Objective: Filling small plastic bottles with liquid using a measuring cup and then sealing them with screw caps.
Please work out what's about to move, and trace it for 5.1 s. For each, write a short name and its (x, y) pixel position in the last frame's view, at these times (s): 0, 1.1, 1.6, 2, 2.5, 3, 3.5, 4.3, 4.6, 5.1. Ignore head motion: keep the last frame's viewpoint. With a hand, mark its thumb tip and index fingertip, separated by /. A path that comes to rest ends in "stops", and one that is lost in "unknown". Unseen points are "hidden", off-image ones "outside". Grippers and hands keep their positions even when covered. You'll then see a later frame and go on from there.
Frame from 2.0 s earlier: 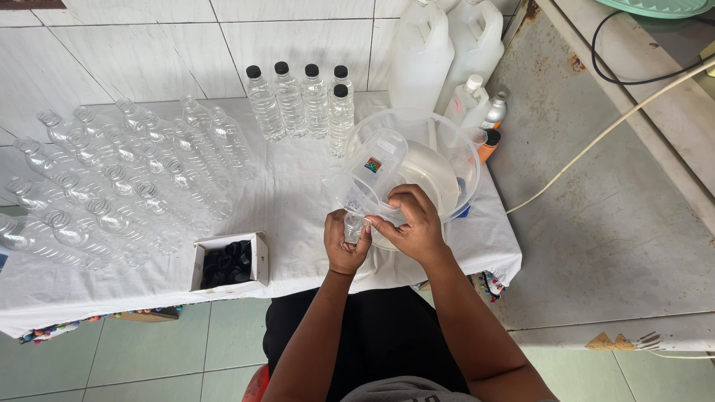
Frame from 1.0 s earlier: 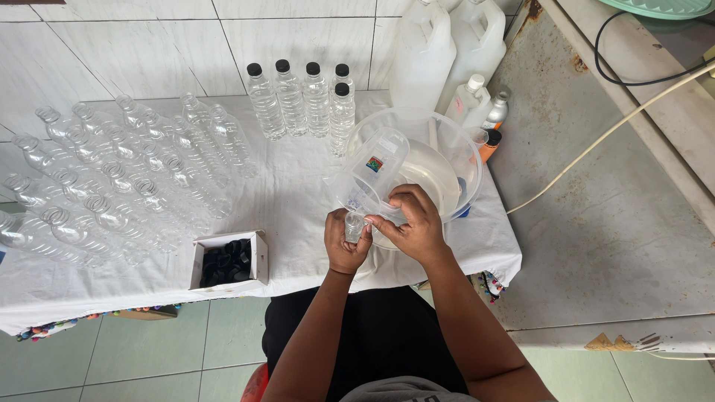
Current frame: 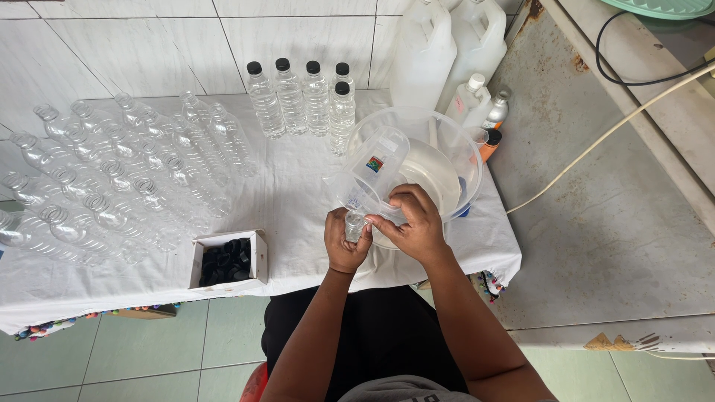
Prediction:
clear plastic measuring cup: (371, 173) (371, 173) (371, 173) (383, 166) (412, 154) (406, 154) (389, 156) (331, 211) stops
small clear plastic bottle: (353, 229) (354, 229) (354, 229) (353, 228) (353, 228) (353, 229) (346, 235) (302, 244) (302, 240) (307, 237)
left hand: (370, 224)/(353, 212) (370, 223)/(354, 211) (370, 223)/(354, 211) (369, 223)/(354, 211) (370, 223)/(353, 210) (369, 223)/(353, 210) (362, 228)/(349, 217) (316, 235)/(298, 225) (316, 231)/(297, 221) (321, 232)/(304, 221)
right hand: (370, 212)/(392, 207) (371, 214)/(392, 208) (370, 213)/(391, 208) (377, 201)/(401, 195) (391, 187)/(407, 188) (388, 188)/(404, 189) (393, 184)/(410, 186) (343, 220)/(346, 228) (343, 227)/(347, 236) (327, 259)/(316, 218)

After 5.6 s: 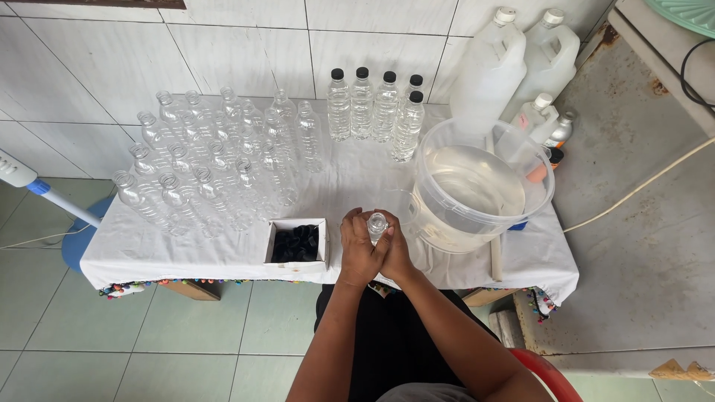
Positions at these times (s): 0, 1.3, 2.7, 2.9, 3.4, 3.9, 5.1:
left hand: (393, 229)/(373, 216) (314, 224)/(312, 214) (378, 217)/(379, 211) (397, 219)/(380, 212) (391, 215)/(390, 202) (402, 208)/(392, 224) (390, 208)/(385, 216)
right hand: (368, 242)/(378, 211) (357, 246)/(379, 212) (361, 243)/(378, 213) (361, 242)/(378, 211) (370, 244)/(385, 210) (443, 280)/(457, 246) (351, 249)/(372, 218)

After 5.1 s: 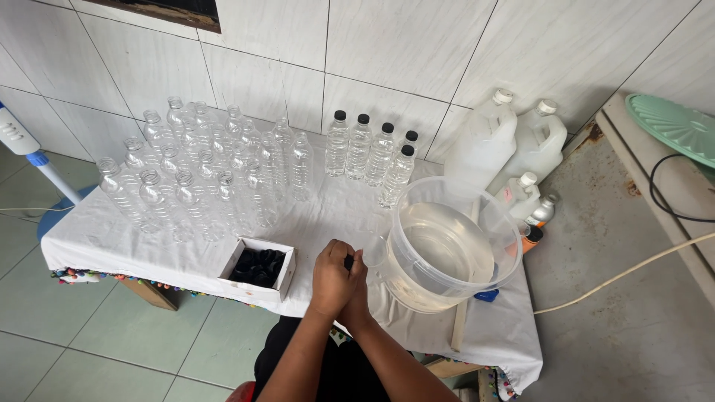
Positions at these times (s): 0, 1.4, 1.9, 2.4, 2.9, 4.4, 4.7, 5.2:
small clear plastic bottle: (347, 277) (343, 280) (332, 283) (336, 283) (342, 242) (371, 181) stops
black screw cap: (349, 261) (344, 266) (332, 267) (341, 257) (354, 211) (379, 156) stops
left hand: (358, 251)/(352, 257) (368, 266)/(353, 259) (337, 272)/(333, 259) (323, 276)/(329, 255) (326, 272)/(325, 273) (334, 281)/(328, 275) stops
right hand: (310, 284)/(339, 257) (321, 285)/(348, 251) (323, 293)/(335, 255) (327, 269)/(336, 246) (341, 218)/(353, 213) (372, 161)/(386, 159) (373, 159)/(387, 158) (375, 157)/(389, 154)

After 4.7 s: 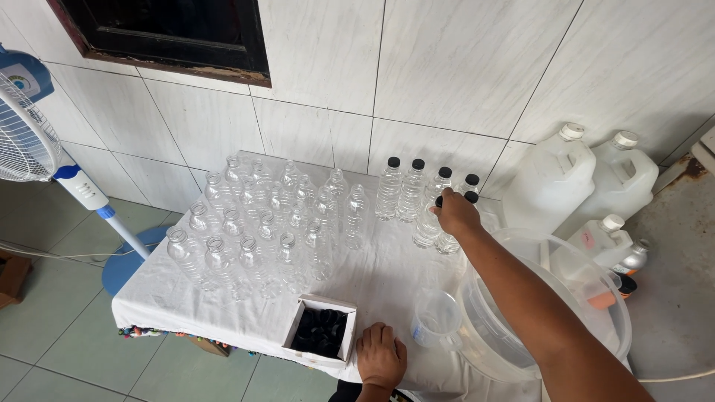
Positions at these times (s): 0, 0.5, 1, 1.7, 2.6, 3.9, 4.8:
black screw cap: (439, 201) (442, 200) (443, 199) (441, 195) (446, 198) (447, 188) (447, 188)
right hand: (431, 206)/(445, 204) (434, 204)/(448, 199) (439, 203)/(451, 196) (441, 205)/(444, 184) (438, 203)/(449, 195) (423, 238)/(422, 218) (431, 332)/(437, 334)

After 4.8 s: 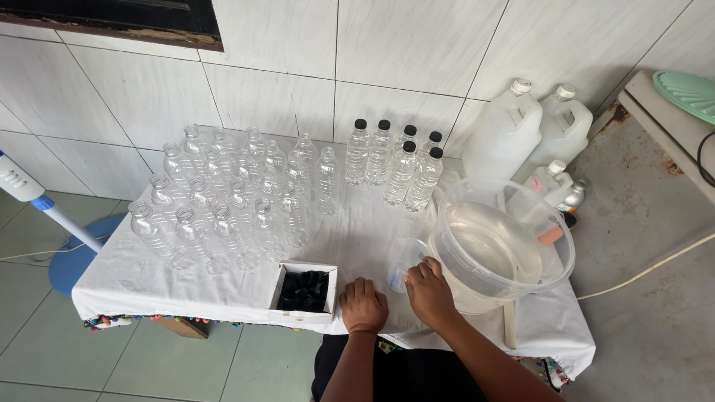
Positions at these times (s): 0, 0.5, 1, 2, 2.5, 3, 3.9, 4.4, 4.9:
white box of black caps: (304, 291) (304, 291) (304, 291) (300, 297) (300, 292) (328, 296) (339, 290) stops
left hand: (375, 292)/(371, 290) (375, 290)/(371, 288) (375, 289)/(372, 288) (340, 282)/(342, 276) (282, 296)/(254, 287) (287, 294)/(281, 264) (273, 236)/(274, 229) (335, 181)/(330, 154) (329, 188)/(338, 169)

